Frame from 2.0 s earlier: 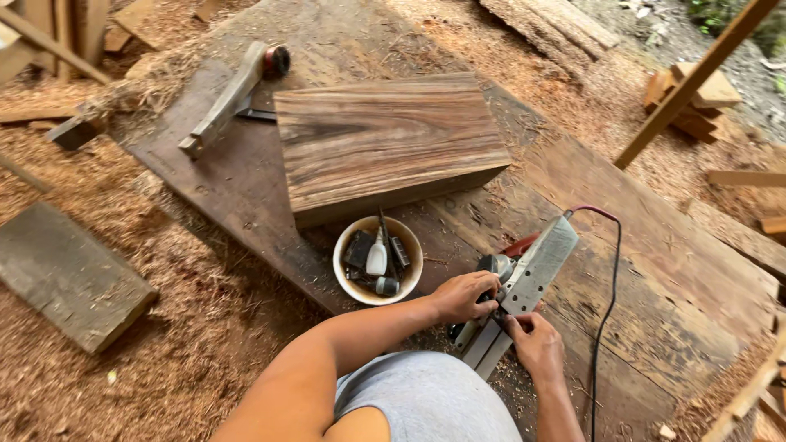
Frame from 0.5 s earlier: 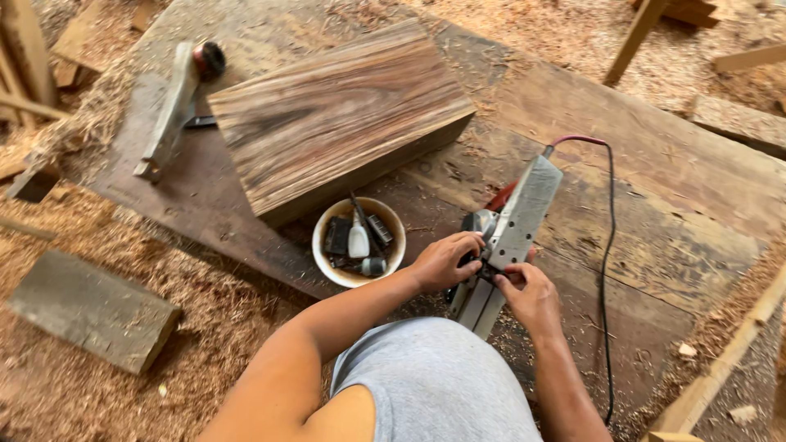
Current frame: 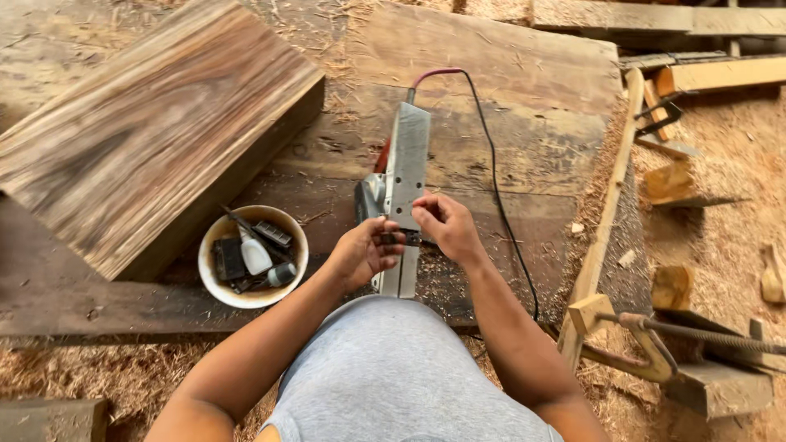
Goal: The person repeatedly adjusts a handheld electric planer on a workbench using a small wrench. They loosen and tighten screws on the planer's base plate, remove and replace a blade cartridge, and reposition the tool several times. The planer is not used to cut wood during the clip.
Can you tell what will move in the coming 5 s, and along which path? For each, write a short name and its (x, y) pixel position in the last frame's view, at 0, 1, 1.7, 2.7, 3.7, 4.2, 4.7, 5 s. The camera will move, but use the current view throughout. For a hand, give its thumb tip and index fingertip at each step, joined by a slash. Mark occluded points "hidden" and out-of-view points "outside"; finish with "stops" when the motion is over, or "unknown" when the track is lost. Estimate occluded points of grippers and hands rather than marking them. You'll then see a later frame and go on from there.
electric planer with silver base plate: (399, 203) (399, 203) (399, 203) (399, 203) (399, 203) (399, 203) (414, 210) (415, 211)
black blade clamp plate with holes: (399, 237) (407, 239) (405, 243) (465, 278) (442, 307) stops
dark metal blade cartridge: hidden hidden hidden (480, 271) (463, 255) (472, 244) (480, 233) (480, 233)
left hand: (383, 224)/(388, 230) (381, 232)/(368, 223) (385, 241)/(386, 240) (471, 302)/(449, 284) (449, 269)/(440, 258) (450, 246)/(458, 236) (373, 235)/(381, 205) (374, 229)/(375, 208)
right hand: (418, 220)/(420, 216) (421, 242)/(425, 231) (421, 233)/(422, 234) (475, 282)/(470, 268) (461, 332)/(466, 321) (458, 366)/(464, 358) (430, 283)/(435, 262) (419, 260)/(428, 236)

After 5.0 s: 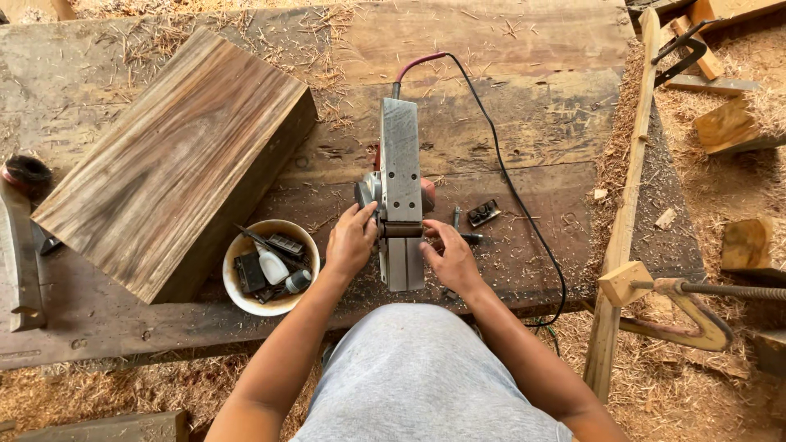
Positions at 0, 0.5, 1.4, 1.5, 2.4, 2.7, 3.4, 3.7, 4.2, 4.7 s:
left hand: (373, 221)/(372, 201) (373, 231)/(370, 202) (397, 227)/(388, 218) (394, 222)/(390, 213) (382, 224)/(383, 212) (381, 225)/(379, 213) (385, 233)/(382, 225) (388, 232)/(383, 223) (398, 232)/(389, 221) (398, 231)/(391, 222)
right hand: (423, 244)/(427, 219) (443, 228)/(445, 215) (410, 226)/(407, 216) (407, 225)/(401, 212) (403, 225)/(401, 216) (413, 225)/(409, 219) (410, 232)/(411, 224) stops

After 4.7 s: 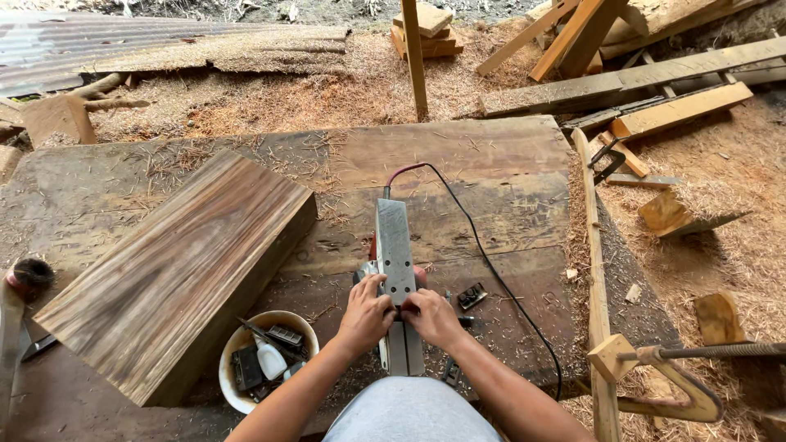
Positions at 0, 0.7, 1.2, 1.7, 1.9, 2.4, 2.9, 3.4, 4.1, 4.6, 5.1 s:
left hand: (394, 316)/(388, 308) (396, 316)/(386, 306) (389, 321)/(386, 310) (385, 320)/(382, 311) (385, 320)/(376, 315) (381, 319)/(376, 312) (378, 316)/(374, 307) (381, 317)/(377, 308) (381, 317)/(376, 308) (381, 315)/(379, 305) (381, 318)/(372, 308)

